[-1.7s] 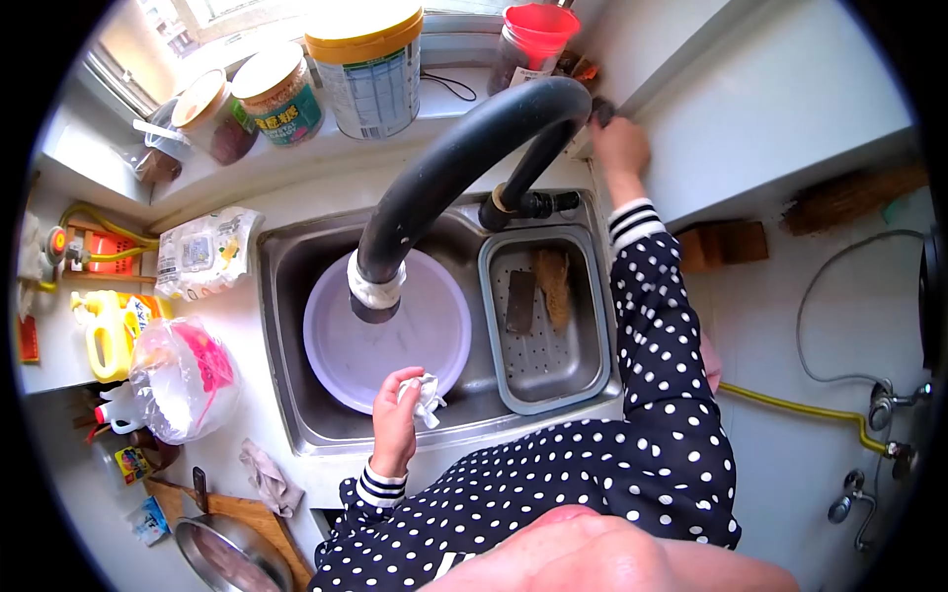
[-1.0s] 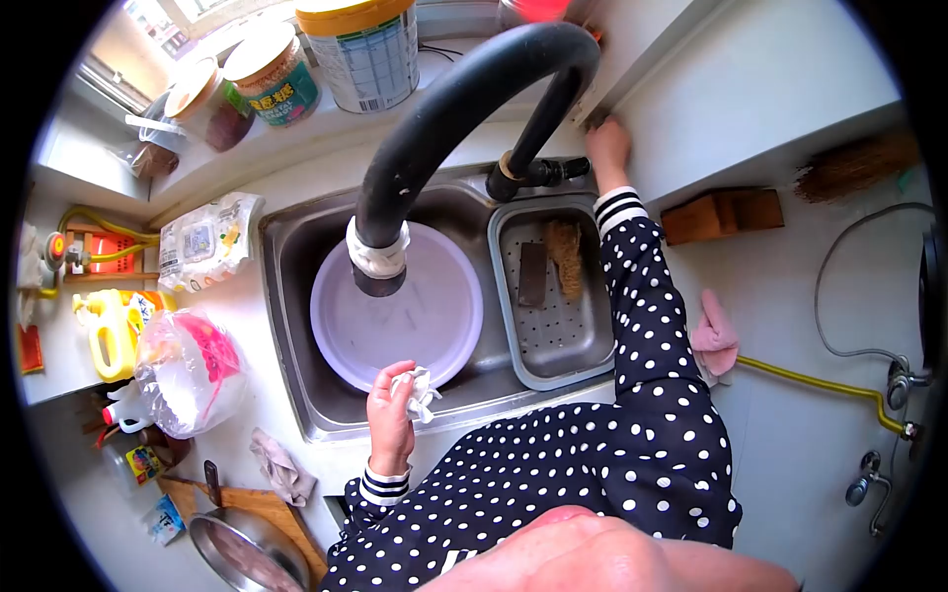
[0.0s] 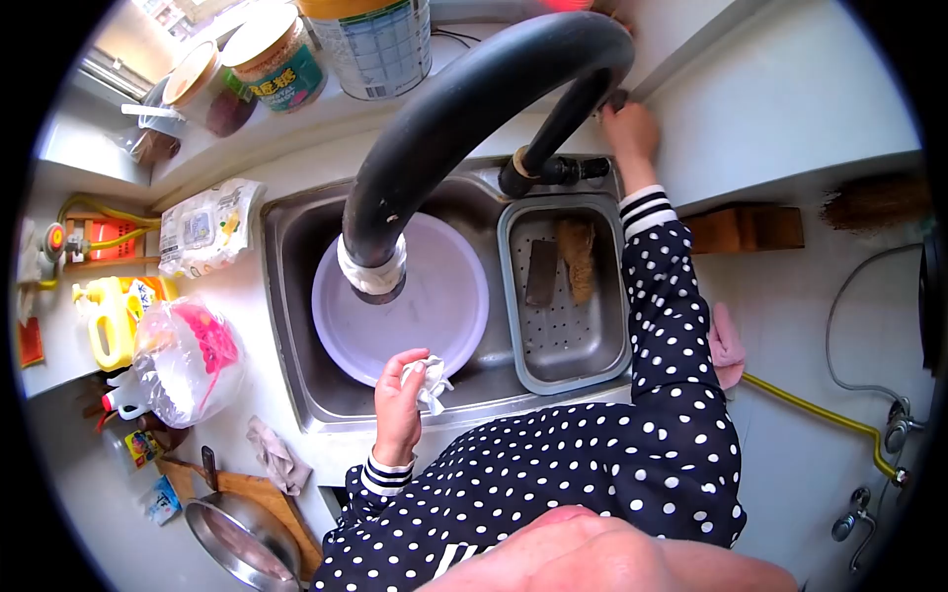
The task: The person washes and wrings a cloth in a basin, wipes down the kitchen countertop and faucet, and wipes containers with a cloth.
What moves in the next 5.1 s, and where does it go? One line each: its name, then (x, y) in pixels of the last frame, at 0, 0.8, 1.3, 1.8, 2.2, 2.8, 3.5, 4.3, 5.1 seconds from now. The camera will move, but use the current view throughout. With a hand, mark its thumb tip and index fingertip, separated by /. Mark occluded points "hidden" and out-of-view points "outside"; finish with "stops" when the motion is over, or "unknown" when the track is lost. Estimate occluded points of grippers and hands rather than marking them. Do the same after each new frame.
white cloth: (431, 383) (412, 392) (484, 385) (373, 325) (420, 395) (415, 499) (403, 474) (473, 453) (439, 340)
steel wool scrubber: (615, 101) (580, 324) (560, 336) stops
left hand: (419, 366)/(423, 353) (397, 350)/(414, 346) (480, 365)/(489, 352) (357, 292)/(364, 283) (412, 367)/(419, 360) (387, 474)/(400, 461) (404, 478)/(389, 451) (465, 455)/(459, 430) (434, 334)/(436, 314)
right hand: (607, 109)/(622, 114) (578, 333)/(583, 318) (585, 305)/(590, 292) (594, 63)/(595, 60) (566, 136)/(571, 132) (533, 316)/(544, 327) (489, 419)/(479, 375) (519, 372)/(517, 352) (547, 293)/(554, 272)

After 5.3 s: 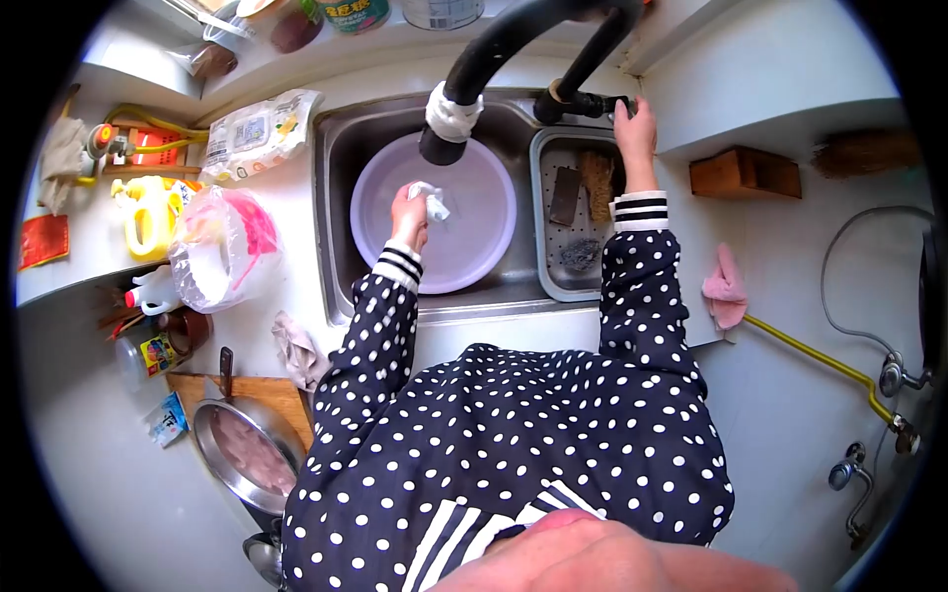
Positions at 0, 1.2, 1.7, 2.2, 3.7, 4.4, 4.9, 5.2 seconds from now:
white cloth: (431, 203) (441, 217) (444, 219) (467, 222) (659, 33) (620, 43) (586, 27) (590, 28)
left hand: (422, 195)/(418, 184) (429, 192)/(432, 190) (380, 207)/(396, 209) (349, 226)/(390, 200) (416, 242)/(426, 234) (459, 202)/(460, 196) (553, 37)/(547, 19) (568, 11)/outside
right hand: (620, 101)/(636, 96) (447, 203)/(432, 204) (441, 203)/(435, 203) (465, 196)/(463, 215) (662, 38)/(660, 32) (631, 46)/(632, 34) (589, 28)/(601, 3) (565, 27)/outside

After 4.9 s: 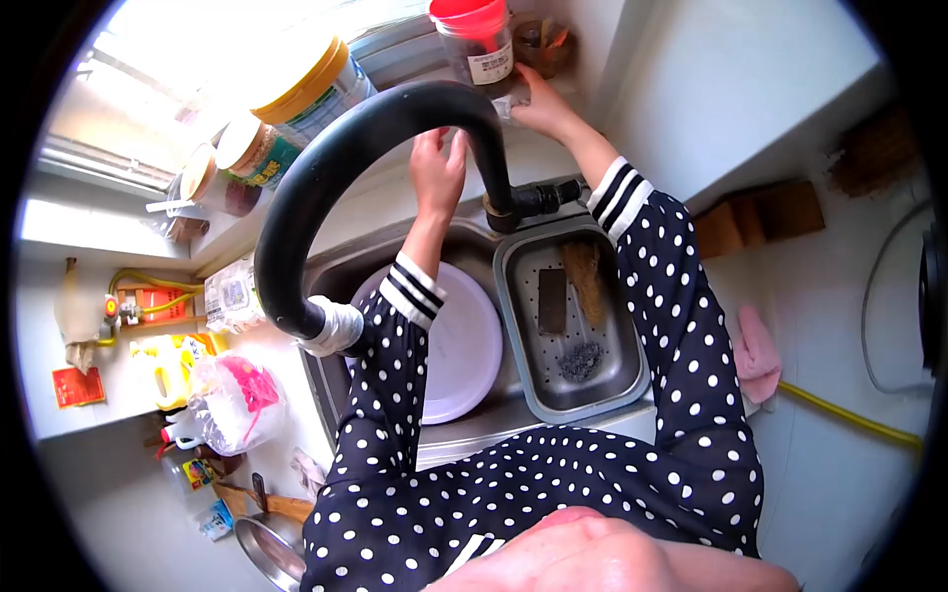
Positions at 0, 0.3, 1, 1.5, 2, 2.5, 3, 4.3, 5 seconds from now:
white cloth: (507, 105) (512, 103) (524, 100) (520, 96) (519, 148) (514, 224) (427, 225) (456, 325) (477, 426)
clear jar with red lid: (478, 44) (434, 47) (402, 51) stops
glass mug holding packets: (545, 47) (545, 47) (544, 50) (537, 48) (528, 49) (528, 49) (524, 42) (513, 53) (662, 298)
left hand: (464, 139)/(452, 120) (468, 100)/(425, 73) (454, 211)/(442, 196) (452, 207)/(444, 191) (526, 198)/(522, 183) (506, 251)/(495, 235) (421, 244)/(408, 232) (447, 346)/(434, 326) (460, 441)/(454, 418)
right hand: (508, 105)/(515, 66) (481, 117)/(474, 77) (529, 74)/(569, 61) (515, 75)/(554, 53) (521, 126)/(529, 129) (533, 120)/(559, 118) (495, 60)/(551, 27) (528, 64)/(525, 79) (666, 318)/(645, 309)

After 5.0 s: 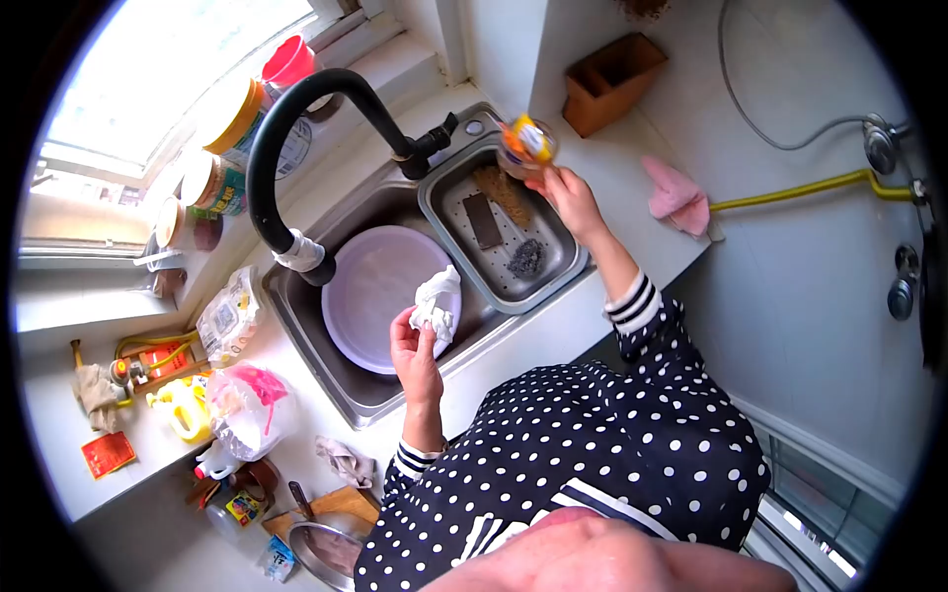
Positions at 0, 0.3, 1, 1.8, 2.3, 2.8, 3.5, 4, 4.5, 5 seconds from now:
white cloth: (436, 306) (461, 294) (589, 235) (597, 208) (569, 245) (562, 243) (571, 248) (553, 265) (421, 389) (373, 390)
glass mug holding packets: (526, 148) (614, 187) (616, 223) (618, 239) (598, 270) (596, 250) (599, 269) (568, 224) (392, 358) (348, 361)
left hand: (426, 323)/(416, 307) (452, 310)/(445, 293) (589, 193)/(602, 195) (600, 195)/(613, 203) (583, 233)/(595, 241) (563, 254)/(561, 236) (586, 238)/(598, 231) (570, 252)/(540, 239) (397, 375)/(403, 359) (347, 377)/(358, 363)
right hand: (549, 169)/(533, 173) (625, 206)/(607, 206) (631, 245)/(623, 249) (637, 257)/(624, 260) (622, 285)/(619, 284) (614, 266)/(605, 268) (625, 275)/(616, 274) (592, 240)/(581, 243) (427, 342)/(428, 346) (406, 300)/(408, 303)

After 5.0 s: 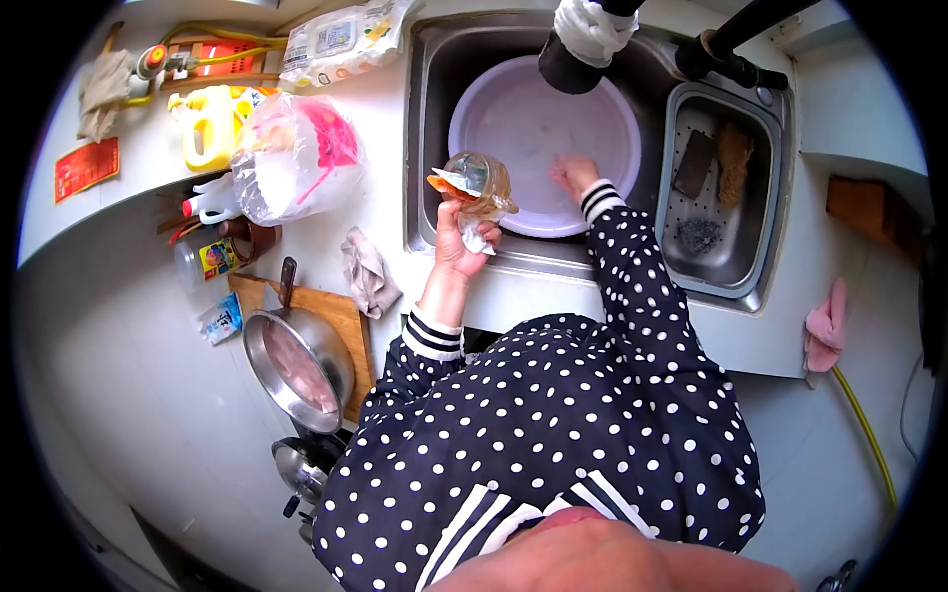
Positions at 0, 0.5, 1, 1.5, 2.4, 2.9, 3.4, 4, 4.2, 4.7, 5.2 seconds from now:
white cloth: (474, 235) (491, 240) (478, 234) (481, 225) (484, 215) (481, 205) (506, 190) (493, 201) (478, 202) (483, 201) (468, 195)
glass mug holding packets: (477, 186) (506, 187) (487, 186) (491, 178) (503, 172) (523, 194) (538, 175) (520, 172) (503, 170) (521, 177) (509, 165)
left hand: (455, 201)/(477, 192) (477, 201)/(504, 189) (454, 194)/(481, 178) (472, 188)/(490, 181) (494, 187)/(494, 165) (503, 187)/(517, 167) (543, 199)/(511, 153) (516, 198)/(515, 201) (500, 193)/(501, 199) (499, 198)/(504, 194) (496, 192)/(498, 200)
right hand: (557, 157)/(553, 160) (535, 148)/(511, 150) (569, 143)/(588, 127) (524, 147)/(496, 143) (571, 136)/(567, 139) (517, 145)/(496, 164) (556, 143)/(536, 144) (537, 140)/(517, 149) (576, 130)/(583, 129) (529, 129)/(504, 144) (550, 133)/(514, 138)

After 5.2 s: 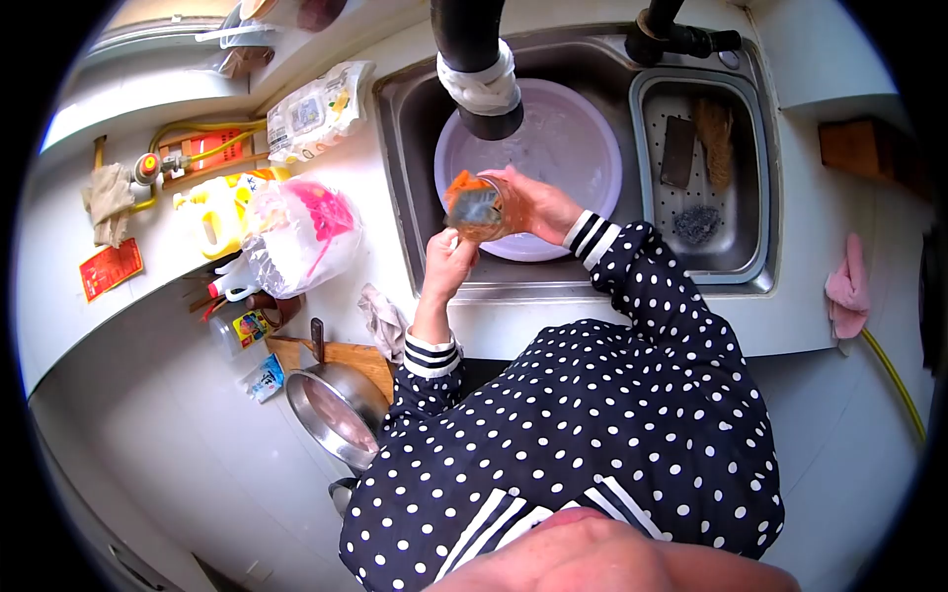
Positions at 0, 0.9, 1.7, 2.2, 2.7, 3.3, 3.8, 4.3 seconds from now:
white cloth: (453, 243) (469, 226) (495, 254) (495, 270) (509, 274) (488, 296) (748, 307) (806, 269)
glass mug holding packets: (481, 207) (466, 192) (477, 244) (485, 259) (487, 253) (495, 287) (796, 293) (841, 260)
left hand: (478, 234)/(482, 241) (484, 217)/(489, 222) (506, 249)/(506, 243) (504, 265)/(507, 262) (519, 264)/(523, 269) (504, 277)/(511, 275) (768, 313)/(759, 301) (818, 280)/(810, 266)
right hand: (509, 169)/(479, 182) (506, 166)/(489, 166) (508, 162)/(494, 187) (536, 165)/(506, 179) (535, 171)/(510, 179) (542, 248)/(533, 206) (770, 299)/(793, 254) (816, 268)/(827, 245)

